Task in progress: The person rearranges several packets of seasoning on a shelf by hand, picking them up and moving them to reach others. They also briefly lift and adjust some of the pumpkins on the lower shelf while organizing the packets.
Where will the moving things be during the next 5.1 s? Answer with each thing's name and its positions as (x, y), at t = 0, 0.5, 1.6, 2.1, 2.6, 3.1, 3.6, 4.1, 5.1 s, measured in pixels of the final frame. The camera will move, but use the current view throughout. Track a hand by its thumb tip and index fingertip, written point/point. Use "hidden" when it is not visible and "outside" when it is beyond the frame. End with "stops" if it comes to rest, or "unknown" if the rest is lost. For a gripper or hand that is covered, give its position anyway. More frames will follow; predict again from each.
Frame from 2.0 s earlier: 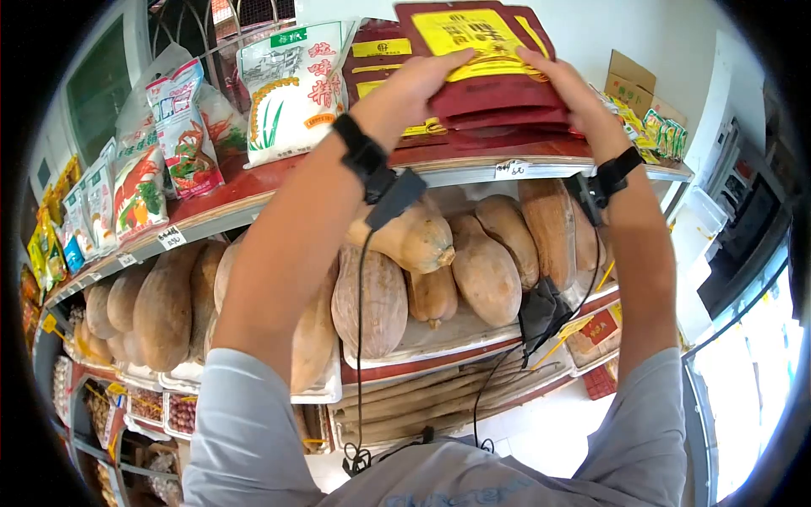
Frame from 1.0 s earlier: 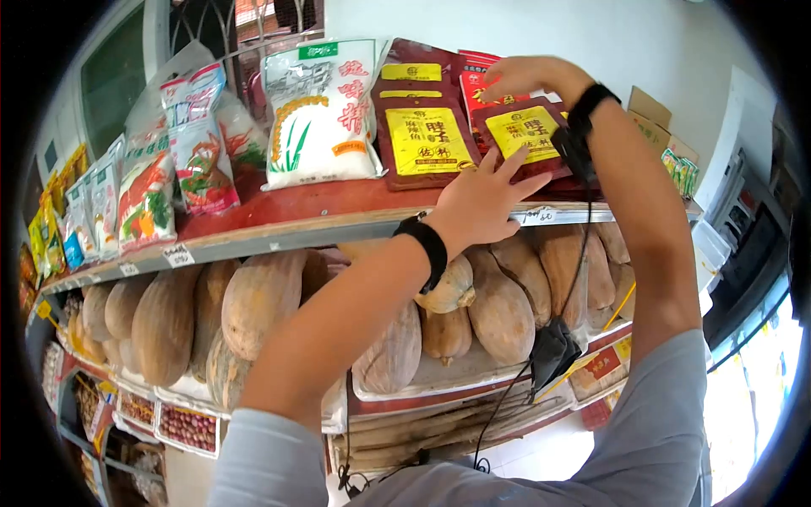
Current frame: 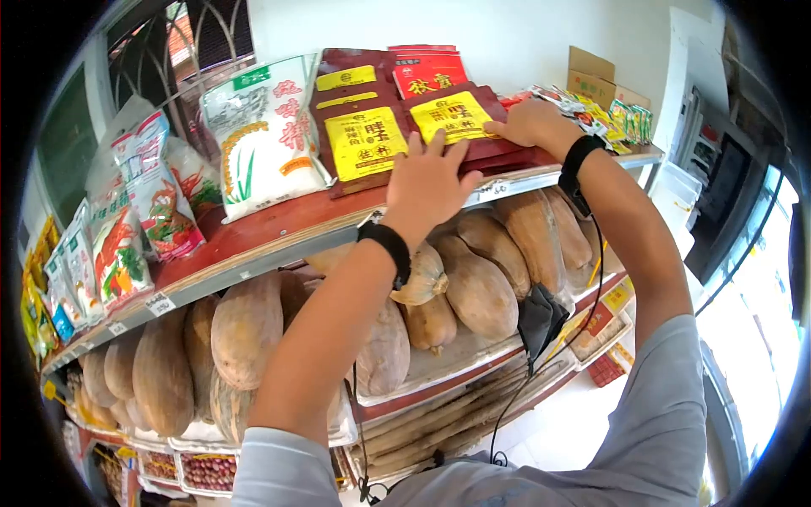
stack of maroon seasoning packets with yellow labels: (459, 123) hidden (491, 165) stops
maroon seasoning packet with yellow label: (365, 142) (365, 142) (365, 142) (364, 118) (386, 46) (477, 116) (482, 112) (484, 123) (484, 123)
bunch of maroon seasoning packets with yellow labels: (347, 76) (347, 76) (347, 76) (347, 76) (347, 76) (347, 76) (347, 76) (362, 104) (333, 117)
left hand: (476, 171)/(455, 133) (463, 178)/(452, 152) (468, 189)/(447, 154) (466, 196)/(456, 151) (478, 192)/(474, 150) (452, 121)/(404, 94) (470, 152)/(442, 116) (387, 80)/(377, 55) (367, 71)/(362, 45)
right hand: (486, 124)/(515, 123) (369, 86)/(364, 78) (348, 106)/(363, 77) (370, 74)/(365, 49) outside (469, 83)/(463, 70) (476, 85)/(468, 74) (536, 291)/(532, 257) (562, 369)/(557, 362)

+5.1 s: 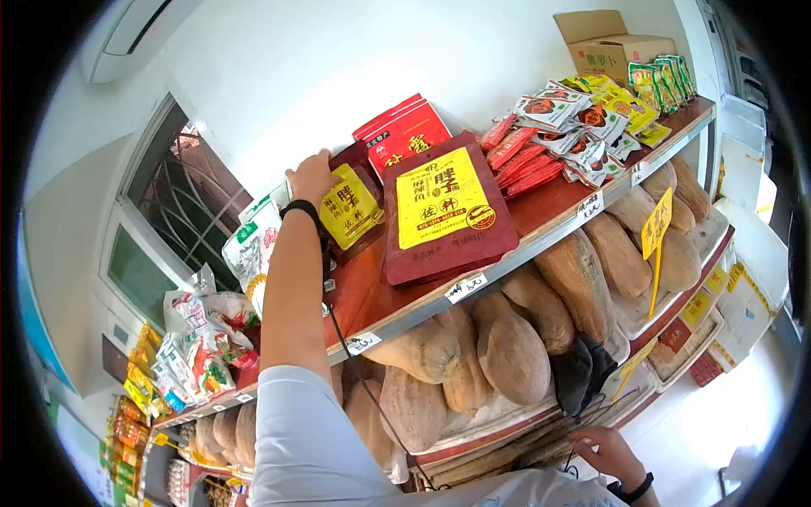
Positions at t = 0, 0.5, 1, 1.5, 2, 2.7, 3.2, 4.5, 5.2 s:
bunch of maroon seasoning packets with yellow labels: (348, 203) (335, 189) (285, 155) (394, 327) (431, 395) (412, 418) (359, 399) hidden (383, 382)
maroon seasoning packet with yellow label: hidden hidden hidden hidden hidden hidden hidden (539, 253) (553, 281)
left hand: (338, 174)/(324, 148) (306, 157)/(301, 160) (220, 131)/(213, 134) (297, 269)/(288, 257) (324, 410)/(319, 392) (464, 505)/(381, 500) (357, 422)/(339, 388) unknown
right hand: (576, 444)/(574, 436) (571, 438)/(569, 429) (555, 438)/(551, 419) (458, 413)/(456, 326) (491, 386)/(482, 367) (505, 384)/(456, 365) (453, 365)/(405, 348) (493, 308)/(484, 330) (528, 322)/(520, 307)

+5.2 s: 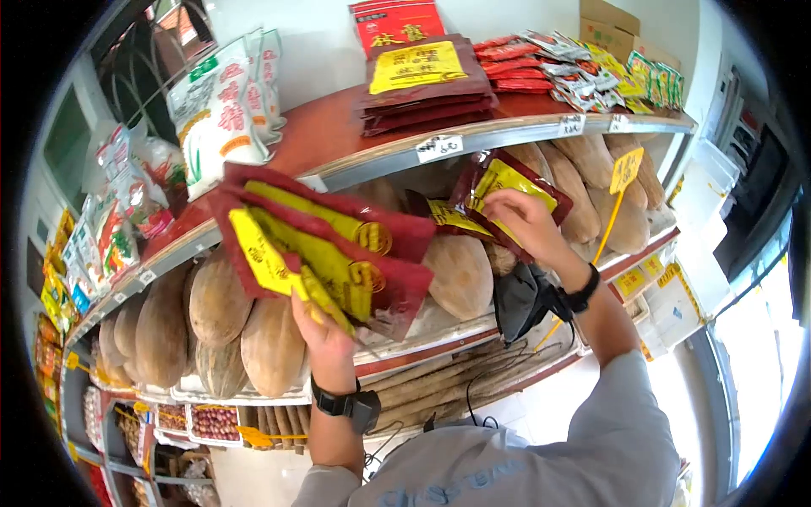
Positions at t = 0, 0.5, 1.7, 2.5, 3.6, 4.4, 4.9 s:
bunch of maroon seasoning packets with yellow labels: (317, 251) (287, 110) (308, 24) (322, 48) (328, 64) (300, 68) (301, 71)
maroon seasoning packet with yellow label: (513, 193) (495, 201) stops
left hand: (290, 279)/(307, 251) (249, 112)/(264, 92) (293, 119)/(312, 95) (325, 98)/(334, 95) (223, 44)/(237, 41) (188, 56)/(207, 51) unknown
right hand: (493, 212)/(485, 196) (337, 67)/outside outside (303, 25)/(316, 16) (317, 32)/(313, 19) (317, 22)/(328, 21) unknown

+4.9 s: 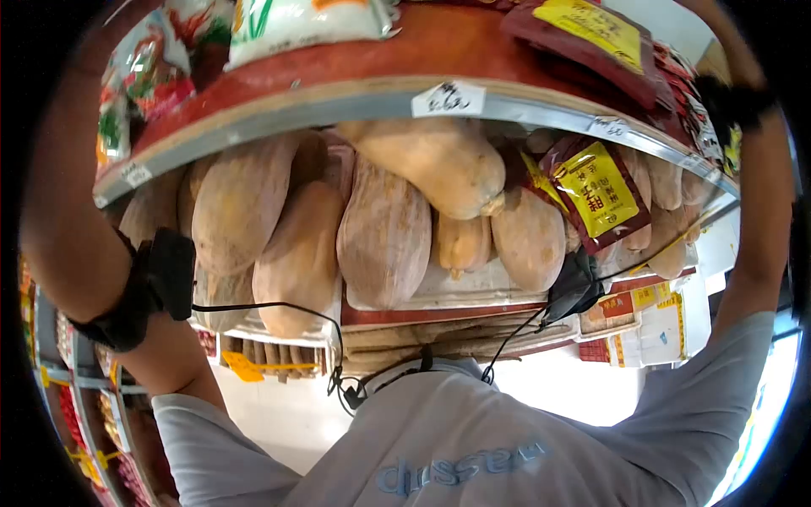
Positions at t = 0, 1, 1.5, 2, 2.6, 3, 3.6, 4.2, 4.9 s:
maroon seasoning packet with yellow label: hidden hidden hidden hidden (339, 105) (339, 105) (512, 117) (589, 215) hidden

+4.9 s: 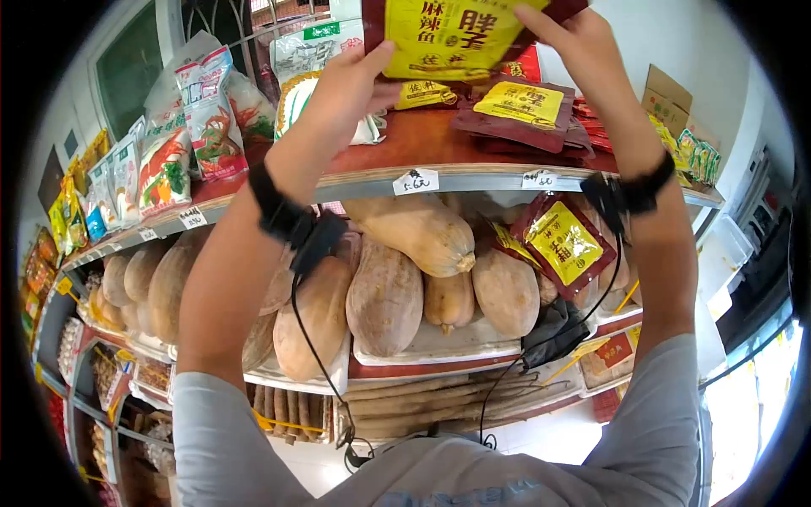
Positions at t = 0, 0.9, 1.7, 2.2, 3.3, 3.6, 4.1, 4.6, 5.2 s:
maroon seasoning packet with yellow label: (520, 104) (520, 104) (520, 104) (524, 104) (434, 55) (438, 44) (443, 70) (422, 71) (420, 71)
maroon seasoning packet with yellow label: (454, 28) (429, 56) (426, 65) (446, 68) (446, 68) (446, 68) hidden hidden hidden
left hand: (390, 41)/(397, 50) (442, 58)/(447, 35) (418, 116)/(418, 111) (491, 141)/(491, 121) (421, 118)/(413, 92) (452, 125)/(453, 103) (409, 107)/(408, 104) (421, 113)/(434, 101) (417, 120)/(426, 110)
right hand: (522, 18)/(522, 3) (459, 29)/(466, 33) (468, 45)/(465, 42) (534, 91)/(557, 95) (480, 13)/(466, 10) (484, 4)/outside (484, 35)/(481, 38) (460, 46)/(461, 47) (442, 39)/(443, 28)

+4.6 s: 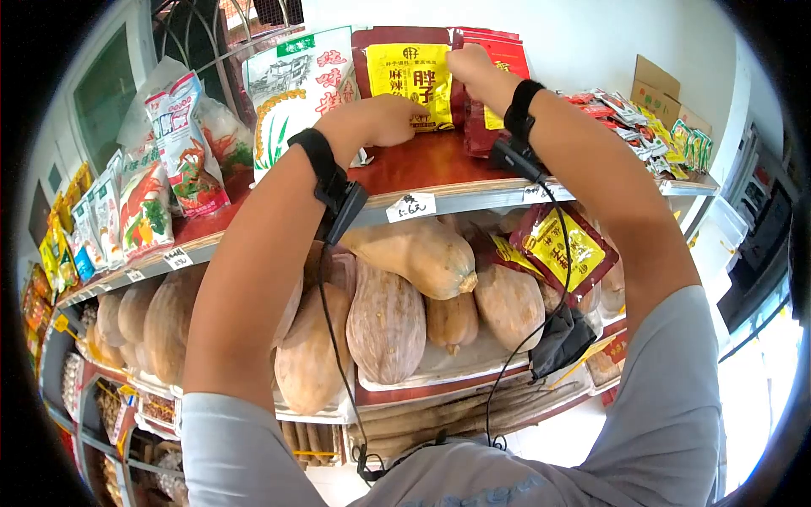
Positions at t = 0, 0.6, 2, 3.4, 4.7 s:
maroon seasoning packet with yellow label: (492, 118) (492, 118) (515, 114) (427, 83) (429, 82)
left hand: (409, 128)/(423, 113) (405, 134)/(413, 123) (459, 172)/(449, 162) (455, 154)/(441, 117) (392, 98)/(364, 63)
right hand: (446, 51)/(447, 52) (426, 45)/(426, 33) (535, 82)/(543, 74) (463, 19)/(460, 23) (463, 33)/(465, 37)

